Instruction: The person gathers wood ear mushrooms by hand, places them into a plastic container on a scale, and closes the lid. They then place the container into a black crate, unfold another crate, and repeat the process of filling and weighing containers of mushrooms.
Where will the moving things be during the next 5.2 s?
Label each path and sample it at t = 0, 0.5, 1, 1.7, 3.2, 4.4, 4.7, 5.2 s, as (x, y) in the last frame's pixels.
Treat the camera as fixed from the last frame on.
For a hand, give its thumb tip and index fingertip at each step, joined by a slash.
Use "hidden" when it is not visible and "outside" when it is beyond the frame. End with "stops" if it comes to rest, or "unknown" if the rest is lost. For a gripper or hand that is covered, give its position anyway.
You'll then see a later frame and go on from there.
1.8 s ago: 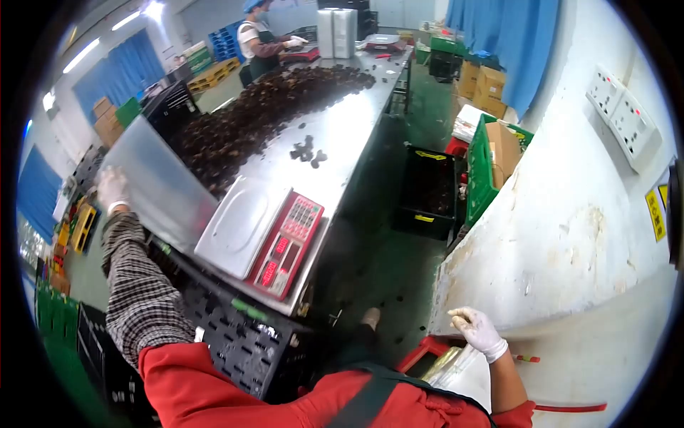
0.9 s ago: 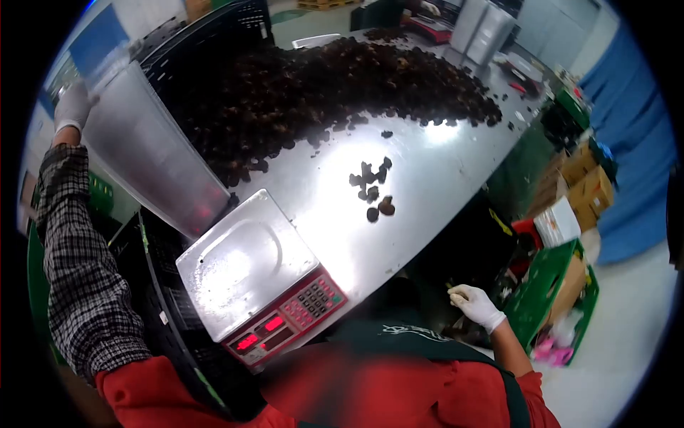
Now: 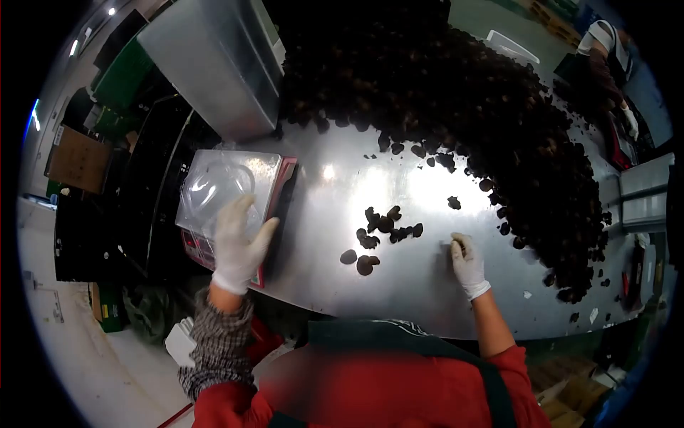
handful of wood ear mushrooms: hidden hidden hidden hidden (367, 184) (377, 198) stops
single wood ear mushroom piece: hidden hidden hidden hidden hidden hidden (380, 130) (414, 202)
left hand: (273, 223)/(252, 196) (373, 85)/(345, 61) (427, 169)/(423, 146) (360, 109)/(342, 100) (371, 227)/(362, 194) (392, 146)/(391, 139) (380, 133)/(382, 129) (404, 203)/(411, 195)
right hand: (453, 244)/(453, 236) (460, 235)/(460, 228) (458, 236)/(456, 227) (458, 216)/(458, 208) (386, 183)/(393, 160) (428, 202)/(426, 194) (429, 162)/(435, 154) (411, 208)/(406, 186)

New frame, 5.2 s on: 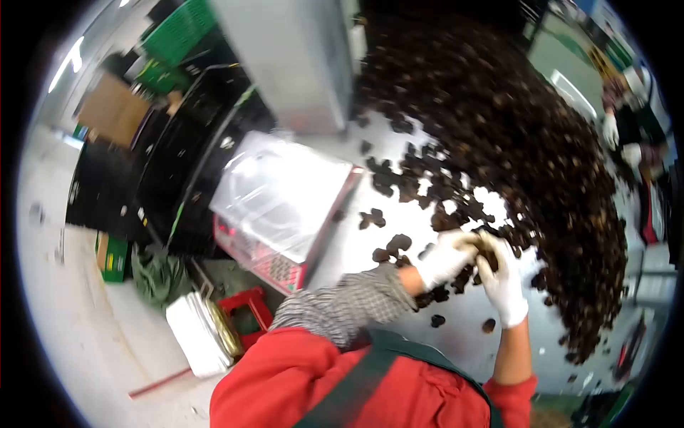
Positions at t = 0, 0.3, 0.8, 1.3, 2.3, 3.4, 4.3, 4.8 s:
handful of wood ear mushrooms: (438, 219) (438, 219) (438, 219) (438, 219) (438, 219) (438, 219) (411, 250) (410, 246)
single wood ear mushroom piece: (483, 253) (477, 278) (486, 266) (479, 409) hidden hidden hidden hidden
left hand: (473, 251)/(480, 243) (470, 276)/(479, 261) (413, 284)/(422, 257) (362, 274)/(366, 259) (380, 253)/(366, 220) (396, 276)/(392, 242) (380, 260)/(356, 218) (388, 270)/(367, 226)
right hand: (481, 259)/(483, 236) (474, 288)/(476, 263) (497, 258)/(498, 247) (488, 400)/(487, 397) (446, 220)/(451, 214) (484, 251)/(487, 235) (375, 247)/(373, 239) (405, 276)/(413, 250)

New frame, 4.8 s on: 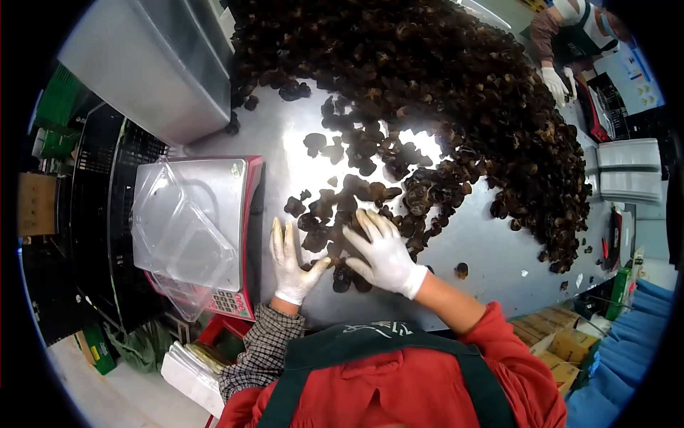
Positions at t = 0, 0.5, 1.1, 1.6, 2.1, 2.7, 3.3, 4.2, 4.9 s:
handful of wood ear mushrooms: (344, 223) (348, 236) (348, 236) (348, 236) (348, 236) (367, 248) (364, 227) (368, 232) (368, 242)
left hand: (330, 259)/(288, 223) (323, 255)/(285, 225) (325, 253)/(289, 223) (324, 256)/(288, 223) (325, 254)/(288, 222) (362, 276)/(356, 235) (362, 177)/(348, 140) (361, 275)/(358, 241) (315, 286)/(302, 262)
right hand: (350, 261)/(348, 229) (337, 179)/(338, 178) (487, 300)/(490, 292) (368, 267)/(373, 243) (466, 222)/(460, 224) (425, 291)/(438, 265) (397, 269)/(399, 241) (361, 280)/(365, 251) (441, 231)/(442, 228)

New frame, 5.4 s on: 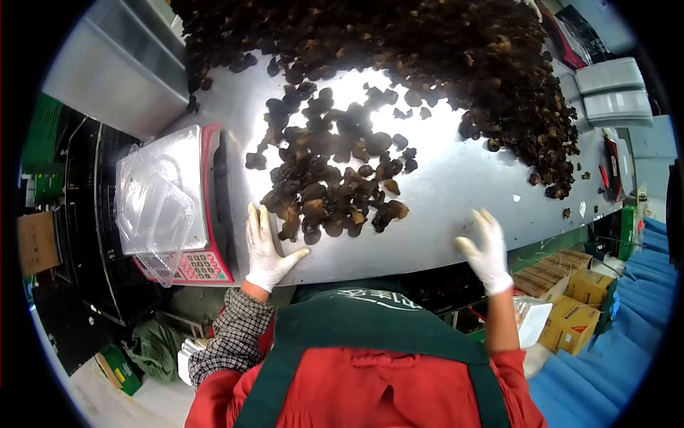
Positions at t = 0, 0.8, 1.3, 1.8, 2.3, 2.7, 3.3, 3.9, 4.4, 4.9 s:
handful of wood ear mushrooms: (326, 187) (326, 187) (326, 187) (326, 187) (326, 187) (336, 181) (333, 136) (141, 215) (159, 214) (157, 216)
left hand: (301, 250)/(262, 206) (324, 244)/(289, 179) (324, 243)/(292, 180) unknown
right hand: (461, 240)/(476, 212) (404, 180)/(402, 168) (482, 217)/(481, 215) (437, 225)/(434, 212) (478, 231)/(477, 224) (372, 224)/(390, 162) (337, 161)/(329, 139) (140, 240)/(123, 209) (138, 207)/(127, 167) (195, 179)/(195, 164)

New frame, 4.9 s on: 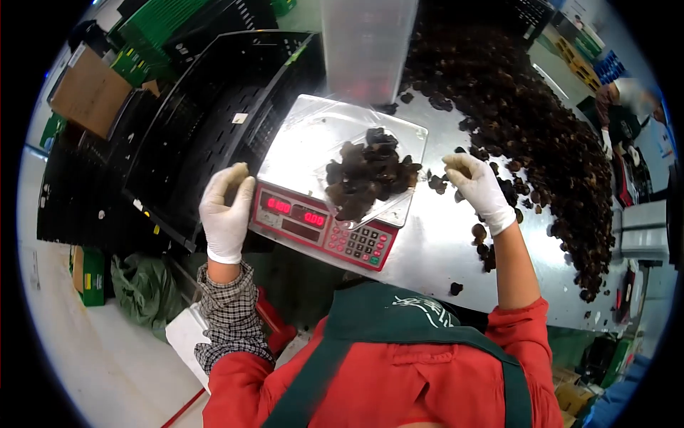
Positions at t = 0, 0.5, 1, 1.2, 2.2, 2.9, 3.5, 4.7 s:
left hand: (248, 180)/(243, 167) (357, 240)/(354, 215) (303, 197)/(298, 191) (290, 190)/(288, 185) (295, 187)/(295, 180) (340, 219)/(331, 207) (309, 208)/(317, 215) (389, 179)/(388, 174)
right hand: (448, 172)/(443, 161) (401, 174)/(393, 164) (403, 130)/(400, 125) (423, 158)/(420, 154) (392, 90)/(388, 104) (425, 179)/(420, 177) (416, 186)/(411, 199) (411, 190)/(409, 180)

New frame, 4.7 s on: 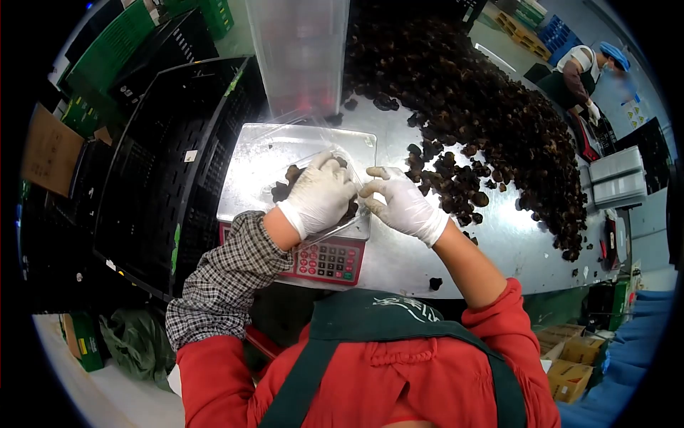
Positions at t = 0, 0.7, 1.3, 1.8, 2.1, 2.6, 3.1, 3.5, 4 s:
clear plastic clamshell container: (315, 190) (315, 190) (315, 190) (315, 190) (315, 190) (307, 185) (308, 196) (313, 198) (209, 128)
handful of wood ear mushrooms: (315, 190) (315, 191) (314, 194) (314, 194) (314, 194) (314, 194) (314, 194) (312, 196) (217, 131)
left hand: (344, 196)/(343, 191) (337, 190)/(338, 186) (347, 197)/(353, 195) (207, 164)/(208, 150) (206, 201)/(204, 194) (319, 257)/(311, 232) (269, 255)/(255, 243) (281, 241)/(281, 236) (171, 184)/(177, 149)
right hand: (368, 202)/(364, 193) (351, 186)/(351, 181) (426, 201)/(421, 204) (508, 316)/(509, 310) (476, 247)/(474, 247) (342, 96)/(331, 117) (363, 216)/(351, 200) (369, 213)/(368, 207) (275, 162)/(287, 161)

